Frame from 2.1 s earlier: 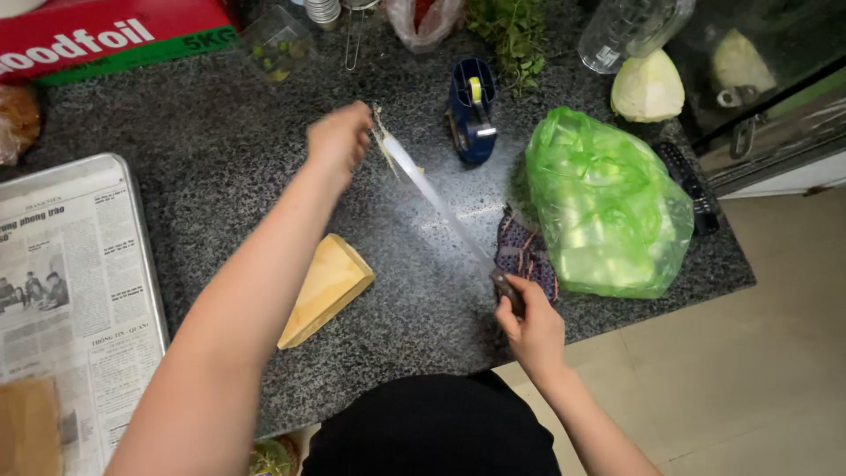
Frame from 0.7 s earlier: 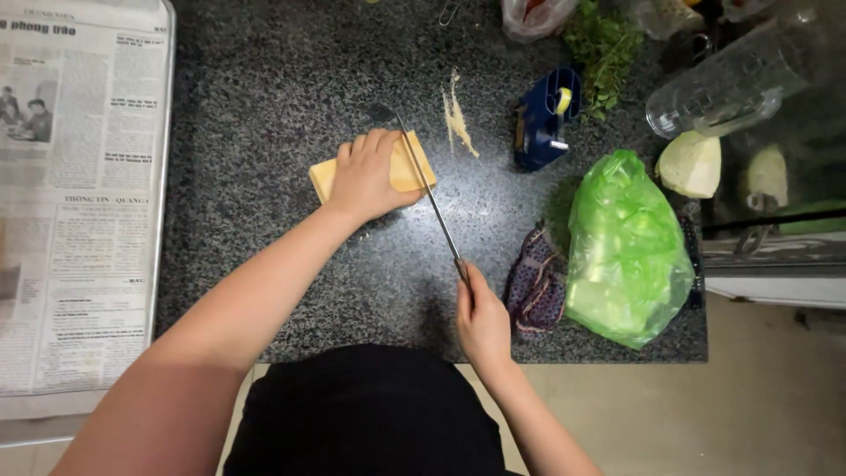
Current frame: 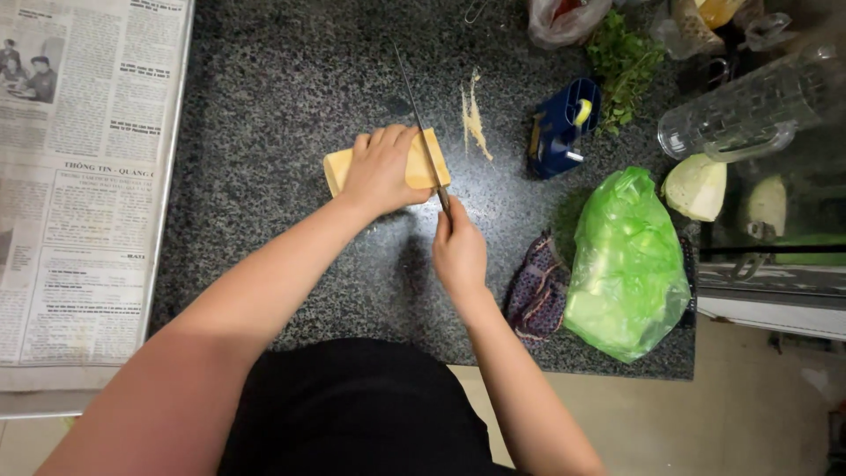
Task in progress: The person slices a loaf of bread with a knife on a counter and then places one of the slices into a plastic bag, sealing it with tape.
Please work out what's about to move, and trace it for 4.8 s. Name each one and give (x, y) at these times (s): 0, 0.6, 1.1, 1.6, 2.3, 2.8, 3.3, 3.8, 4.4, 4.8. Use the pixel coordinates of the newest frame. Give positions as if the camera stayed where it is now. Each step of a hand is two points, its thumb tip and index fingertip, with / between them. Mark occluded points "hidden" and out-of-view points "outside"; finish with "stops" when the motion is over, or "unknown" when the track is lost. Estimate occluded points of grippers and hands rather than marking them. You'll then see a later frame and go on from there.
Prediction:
long bread knife: (426, 143) (436, 178) (455, 234) (423, 143) (426, 153) (435, 189) (448, 235) (433, 184) (433, 161) (438, 199)
right hand: (443, 213)/(446, 199) (455, 248)/(461, 231) (473, 307)/(479, 288) (441, 218)/(446, 202) (441, 226)/(444, 211) (450, 252)/(454, 236) (464, 297)/(469, 279) (450, 249)/(452, 233) (445, 222)/(449, 203) (461, 279)/(465, 260)

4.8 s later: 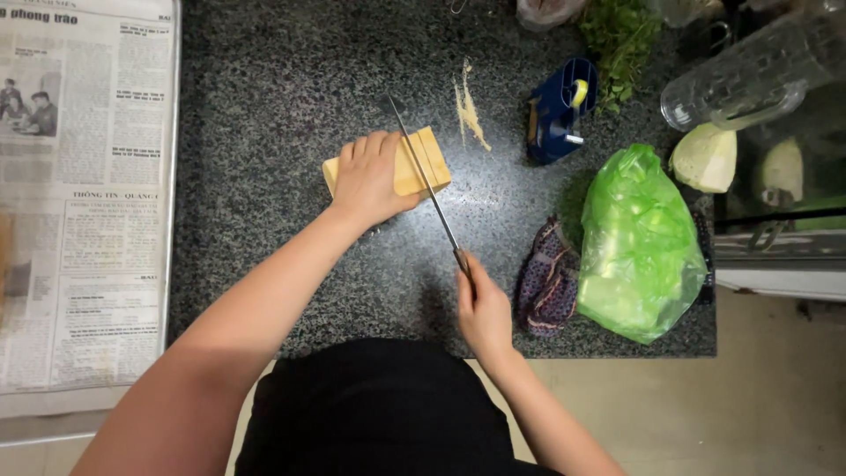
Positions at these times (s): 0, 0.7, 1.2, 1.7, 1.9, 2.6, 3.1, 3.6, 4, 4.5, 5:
long bread knife: (432, 196) (412, 152) (428, 201) (444, 238) (425, 195) (413, 177) (438, 232) (442, 179) (450, 212) (420, 158) (422, 166)
loaf of bread: (387, 168) (386, 170) (385, 169) (388, 172) (388, 170) (391, 171) (392, 169) (405, 157) (401, 156) stops
right hand: (461, 275)/(464, 255) (433, 219)/(436, 203) (450, 271)/(456, 252) (465, 302)/(469, 282) (447, 264)/(449, 246) (434, 238)/(435, 222) (463, 295)/(465, 277) (470, 255)/(473, 235) (478, 283)/(482, 261) (450, 230)/(452, 213) (448, 231)/(451, 213)

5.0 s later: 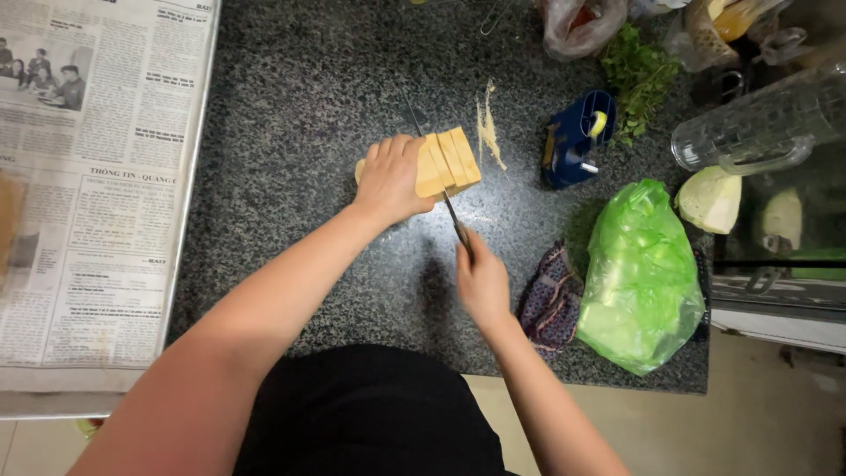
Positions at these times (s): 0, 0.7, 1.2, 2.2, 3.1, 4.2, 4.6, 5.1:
long bread knife: (440, 178) (439, 193) (455, 247) (428, 181) (460, 194) (433, 197) (431, 201) (448, 247)
left hand: (426, 203)/(422, 140) (428, 204)/(422, 140) (428, 197)/(417, 140) (428, 199)/(422, 140) (436, 212)/(417, 125) (418, 210)/(405, 146) stops
right hand: (460, 245)/(463, 227) (458, 259)/(463, 241) (474, 312)/(478, 293) (444, 243)/(447, 227) (473, 273)/(479, 256) (451, 267)/(454, 248) (448, 264)/(451, 248) (465, 322)/(471, 302)

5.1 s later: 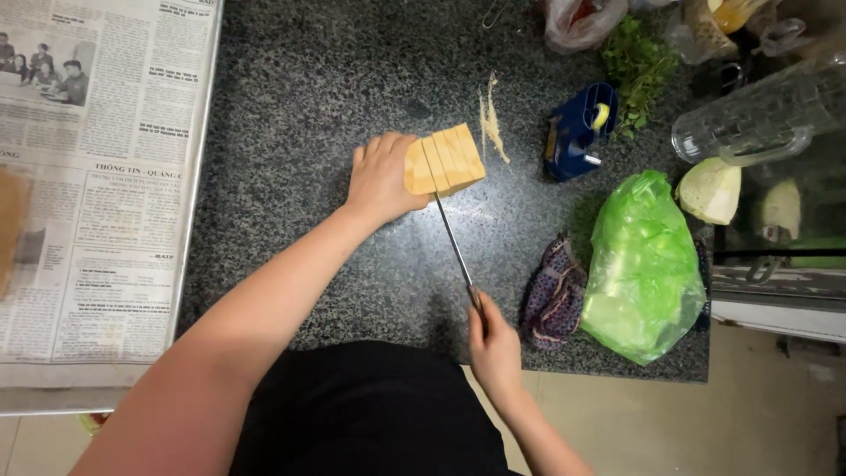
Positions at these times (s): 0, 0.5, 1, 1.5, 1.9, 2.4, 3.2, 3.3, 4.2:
long bread knife: (452, 238) (433, 200) (421, 163) (423, 186) (435, 232) (440, 197) (421, 171) (431, 202) (440, 247)
right hand: (470, 312)/(476, 292) (456, 271)/(459, 253) (439, 224)/(441, 208) (441, 247)/(443, 233) (456, 297)/(459, 279) (462, 276)/(467, 255) (440, 242)/(442, 226) (453, 277)/(455, 259) (461, 317)/(465, 296)

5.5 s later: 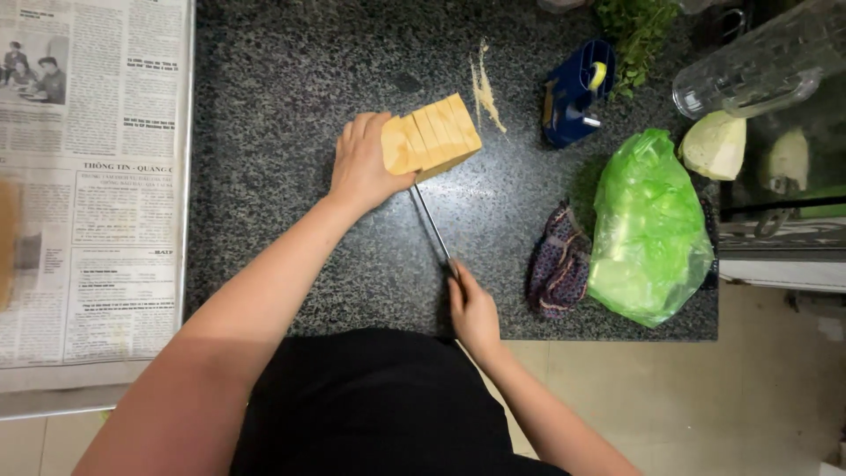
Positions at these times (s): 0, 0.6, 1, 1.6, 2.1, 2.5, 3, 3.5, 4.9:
long bread knife: (427, 214) (421, 167) (427, 197) (399, 140) (408, 167) (419, 198) (394, 143) (408, 168) (403, 174)
left hand: (411, 176)/(389, 113) (411, 183)/(382, 111) (404, 183)/(382, 119) (401, 182)/(380, 117) (400, 185)/(377, 118) (397, 180)/(370, 115) (399, 182)/(372, 117) (394, 194)/(372, 119) (397, 194)/(360, 123)
right hand: (452, 281)/(453, 261) (440, 238)/(443, 216) (456, 275)/(461, 255) (424, 205)/(424, 187) (438, 242)/(440, 225) (445, 269)/(446, 250) (420, 207)/(422, 190) (433, 245)/(435, 229) (427, 245)/(431, 228)

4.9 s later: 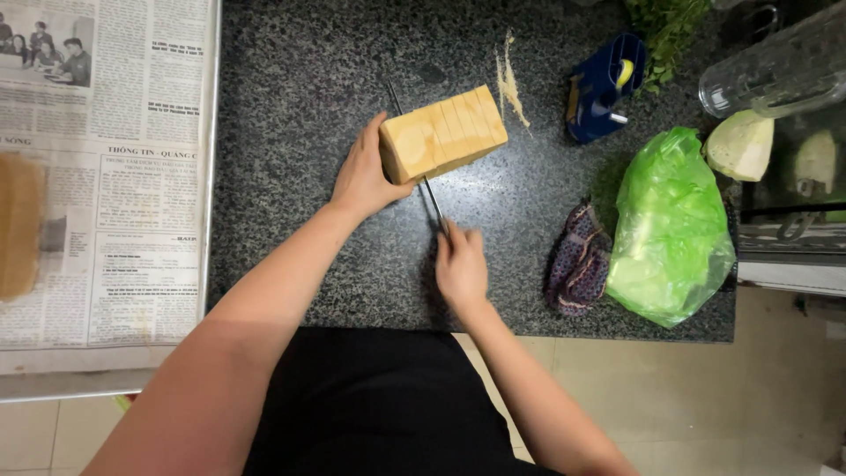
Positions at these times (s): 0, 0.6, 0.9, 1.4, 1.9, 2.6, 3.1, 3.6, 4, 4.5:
long bread knife: (420, 165) (440, 213) (433, 160) (443, 201) (419, 150) (423, 160) (418, 141) (430, 187) (429, 191) (418, 172)
left hand: (414, 185)/(380, 111) (412, 187)/(377, 110) (403, 143)/(363, 118) (405, 133)/(369, 112) (400, 131)/(371, 112) (399, 132)/(372, 111) (400, 129)/(378, 107) (400, 126)/(374, 106) stops
right hand: (442, 238)/(446, 220) (465, 288)/(467, 270) (458, 251)/(462, 231) (471, 283)/(473, 261) (446, 224)/(447, 202) (445, 228)/(446, 206) (439, 209)/(438, 188) (452, 249)/(454, 232) (453, 255)/(455, 236) (441, 237)/(445, 218)

